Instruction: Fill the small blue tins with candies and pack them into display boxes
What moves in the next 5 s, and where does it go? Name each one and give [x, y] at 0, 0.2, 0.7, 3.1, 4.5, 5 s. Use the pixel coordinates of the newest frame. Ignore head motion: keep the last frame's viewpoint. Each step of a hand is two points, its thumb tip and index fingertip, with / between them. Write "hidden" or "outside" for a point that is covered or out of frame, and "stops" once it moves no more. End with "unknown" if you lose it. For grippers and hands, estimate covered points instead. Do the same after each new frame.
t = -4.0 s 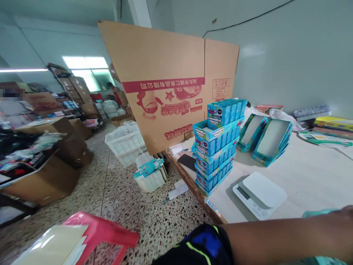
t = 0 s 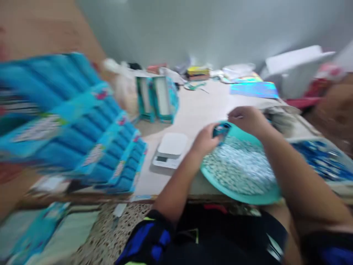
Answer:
small blue candy tin: [222, 132] [223, 132] [223, 131] [181, 138] [194, 124] hidden
white digital scale: [170, 152] [170, 152] [170, 152] [181, 157] [183, 155] [183, 155]
left hand: [222, 137]/[224, 125] [221, 134]/[222, 122] [223, 134]/[223, 122] [178, 145]/[165, 139] [198, 130]/[188, 118] unknown
right hand: [228, 118]/[225, 118] [233, 118]/[230, 117] [228, 114]/[228, 119] [215, 154]/[219, 151] unknown

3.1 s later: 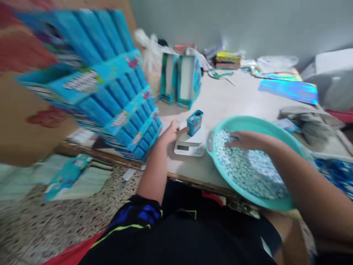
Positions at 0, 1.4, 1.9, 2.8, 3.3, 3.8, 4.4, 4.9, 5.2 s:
small blue candy tin: [195, 123] [214, 110] hidden hidden [244, 133] [244, 125] stops
left hand: [191, 129]/[179, 121] [217, 116]/[209, 102] unknown

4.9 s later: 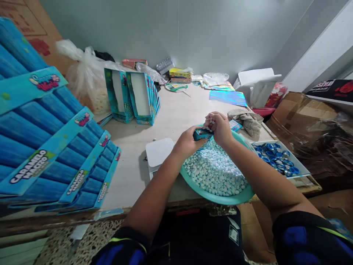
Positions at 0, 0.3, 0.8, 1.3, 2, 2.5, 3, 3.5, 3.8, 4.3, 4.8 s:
small blue candy tin: [203, 134] [202, 134] [201, 133] [198, 130] [157, 142] [160, 146] stops
left hand: [207, 139]/[204, 129] [207, 140]/[204, 129] [206, 138]/[202, 126] [203, 135]/[199, 124] [160, 141]/[155, 132] [129, 128]/[142, 127] [124, 125]/[140, 129] [126, 125]/[142, 131] [127, 125]/[142, 131] [130, 125]/[144, 132] [137, 127]/[147, 131]
right hand: [210, 114]/[208, 118] [209, 115]/[212, 123] [208, 118]/[207, 123] [212, 111]/[216, 127] [189, 154]/[195, 149] [199, 152]/[198, 152] [202, 143]/[200, 144] [201, 143]/[199, 144] [200, 142]/[198, 144] [200, 142]/[198, 143] [198, 143]/[198, 144]

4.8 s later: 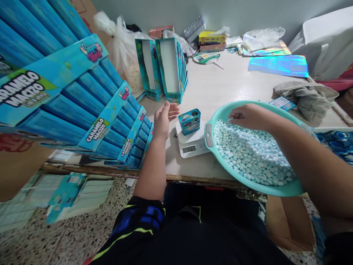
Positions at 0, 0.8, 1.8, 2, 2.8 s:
small blue candy tin: [190, 122] [202, 112] [190, 121] stops
left hand: [168, 100]/[177, 106] [196, 119]/[210, 112] [186, 113]/[182, 103] [172, 102]/[175, 100] [193, 118]/[191, 108]
right hand: [230, 122]/[230, 123] [229, 125]/[227, 126] [227, 133]/[230, 132] [229, 132]/[231, 132] [226, 125]/[225, 126]

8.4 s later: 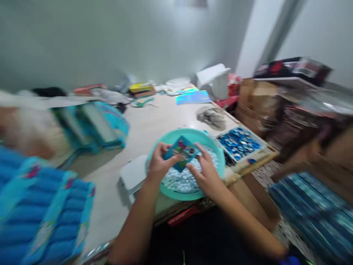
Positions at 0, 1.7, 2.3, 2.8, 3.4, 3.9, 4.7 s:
small blue candy tin: [181, 153] [168, 144] [177, 150] [183, 156] [179, 169] [179, 173] [182, 161]
left hand: [180, 157]/[167, 152] [168, 149]/[160, 140] [170, 154]/[169, 143] [174, 159]/[176, 146] [167, 163]/[172, 150] [125, 161]/[120, 162] [171, 152]/[173, 145]
right hand: [185, 166]/[186, 158] [168, 151]/[166, 157] [187, 129]/[186, 129] [174, 136]/[175, 138] [183, 152]/[186, 156] [180, 127]/[179, 125] [184, 138]/[192, 132]

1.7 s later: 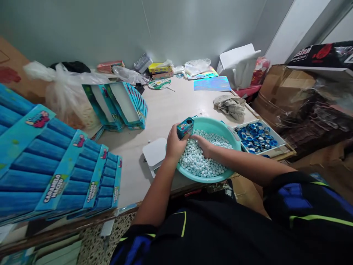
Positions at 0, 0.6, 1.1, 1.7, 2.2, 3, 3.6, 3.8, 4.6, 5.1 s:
small blue candy tin: [185, 129] [193, 136] [198, 142] [193, 154] [193, 157] [197, 147] [193, 140] [192, 139] [189, 139] [189, 139]
left hand: [189, 134]/[183, 125] [190, 139]/[191, 129] [194, 144]/[197, 133] [188, 147]/[193, 136] [147, 139]/[141, 139] [196, 138]/[199, 132] [202, 141]/[200, 131] [203, 140]/[199, 130] [198, 141]/[194, 132] [199, 142]/[195, 132]
right hand: [189, 136]/[185, 141] [213, 117]/[209, 118] [199, 123]/[199, 125] [207, 139]/[209, 144] [198, 113]/[197, 111] [210, 126]/[216, 121] [208, 131]/[208, 129] [203, 132]/[203, 128] [195, 134]/[197, 135] [200, 133]/[199, 134]

